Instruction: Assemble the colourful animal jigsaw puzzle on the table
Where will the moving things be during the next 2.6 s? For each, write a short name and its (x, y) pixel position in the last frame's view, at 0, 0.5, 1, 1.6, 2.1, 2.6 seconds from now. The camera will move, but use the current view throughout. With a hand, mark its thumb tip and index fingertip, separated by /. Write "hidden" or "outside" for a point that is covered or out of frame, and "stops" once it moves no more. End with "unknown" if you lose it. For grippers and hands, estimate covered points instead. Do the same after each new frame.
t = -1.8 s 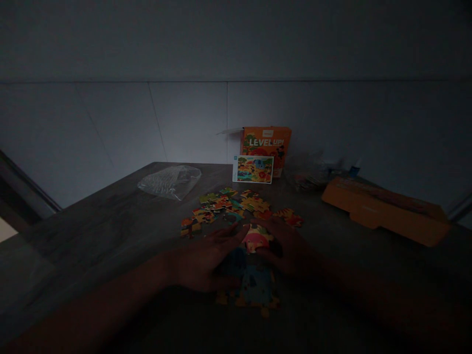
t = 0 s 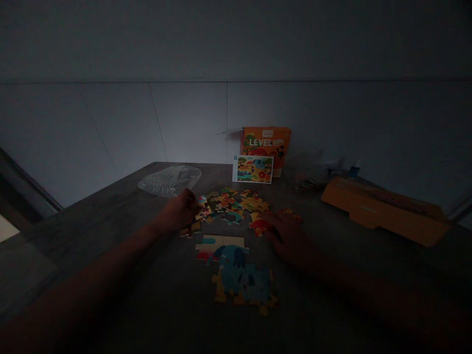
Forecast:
pink and cream puzzle piece: (259, 224) (260, 225) (271, 215) (268, 218) hidden hidden
left hand: (201, 209)/(194, 203) (199, 203)/(198, 200) (199, 206)/(203, 200) (190, 205)/(197, 194) (210, 220)/(203, 212) (208, 225)/(205, 215)
right hand: (268, 230)/(258, 217) (268, 229)/(259, 217) (273, 220)/(275, 210) (266, 227)/(270, 209) (265, 231)/(267, 216) (264, 232)/(265, 218)

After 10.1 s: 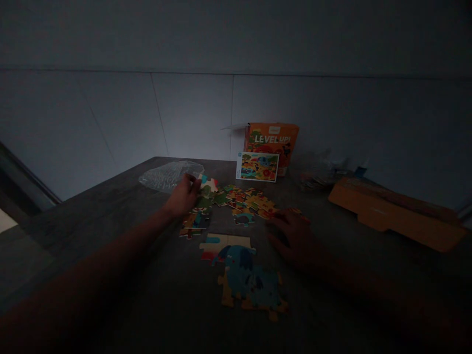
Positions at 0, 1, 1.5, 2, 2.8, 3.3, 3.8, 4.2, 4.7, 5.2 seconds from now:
cream, green and blue puzzle piece: (208, 188) (206, 199) hidden hidden hidden hidden hidden hidden hidden hidden
green puzzle piece: (221, 199) (221, 199) (221, 199) (221, 199) (220, 198) (216, 189) (214, 196) (212, 207) hidden hidden
left hand: (200, 181)/(197, 183) (200, 192)/(197, 195) (218, 209)/(221, 200) (219, 204)/(218, 201) (219, 208)/(220, 197) (213, 197)/(209, 179) (210, 201)/(214, 185) (204, 192)/(205, 180) (234, 228)/(247, 216) (233, 223)/(241, 218)
right hand: (272, 235)/(267, 223) (271, 234)/(266, 223) (271, 235)/(266, 223) (271, 235)/(266, 223) (271, 234)/(266, 223) (271, 235)/(266, 223) (271, 235)/(266, 223) (271, 234)/(266, 223) (270, 228)/(268, 214) (250, 207)/(253, 200)

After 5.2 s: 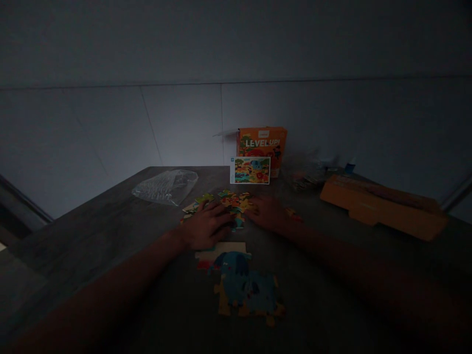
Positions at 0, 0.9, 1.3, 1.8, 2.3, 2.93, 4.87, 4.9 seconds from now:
yellow patterned puzzle piece: (246, 204) (244, 197) (252, 193) (254, 201) hidden hidden hidden hidden
left hand: (229, 230)/(236, 224) (227, 230)/(234, 221) (227, 230)/(234, 220) (227, 230)/(232, 218) (228, 230)/(233, 216) (226, 231)/(234, 223) (224, 230)/(227, 217) (224, 230)/(227, 217)
right hand: (245, 212)/(248, 204) (249, 206)/(249, 193) (253, 202)/(256, 189) (256, 205)/(253, 200) (244, 220)/(237, 210) (244, 219)/(237, 204) unknown

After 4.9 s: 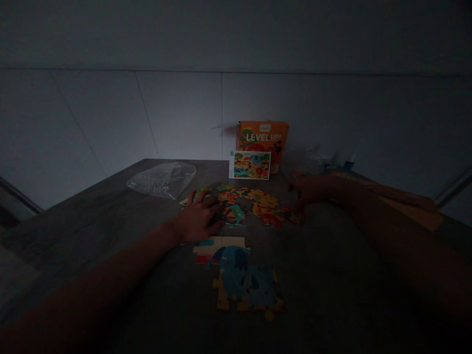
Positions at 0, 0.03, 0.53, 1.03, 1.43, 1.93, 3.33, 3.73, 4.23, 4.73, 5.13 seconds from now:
green and teal puzzle piece: hidden hidden hidden hidden hidden hidden (188, 198) (189, 213) (193, 211) (197, 206) (194, 212)
left hand: (222, 223)/(225, 211) (222, 223)/(225, 210) (209, 205)/(208, 192) (193, 218)/(187, 207) (185, 213)/(189, 211) (195, 226)/(192, 205) (187, 210)/(190, 197) (190, 225)/(193, 202) (188, 219)/(192, 201) (188, 205)/(191, 207) (184, 204)/(191, 207)

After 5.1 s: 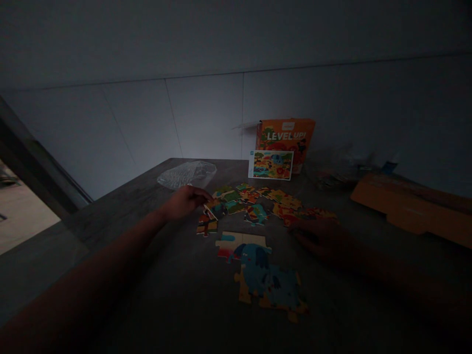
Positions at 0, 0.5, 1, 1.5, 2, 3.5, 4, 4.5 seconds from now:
cream, red and multicoloured puzzle piece: hidden hidden hidden hidden (218, 205) (264, 222) (282, 242) (277, 241)
left hand: (206, 200)/(212, 203) (212, 199)/(212, 195) (219, 219)/(213, 204) (212, 201)/(208, 195) (219, 201)/(216, 194) (252, 233)/(255, 204) (248, 282)/(276, 256) (253, 263)/(271, 233)
right hand: (298, 234)/(289, 233) (299, 234)/(288, 233) (297, 233)/(288, 232) (298, 234)/(288, 232) (278, 218)/(272, 218) (277, 233)/(265, 201) (290, 233)/(279, 231) (291, 239)/(277, 227)

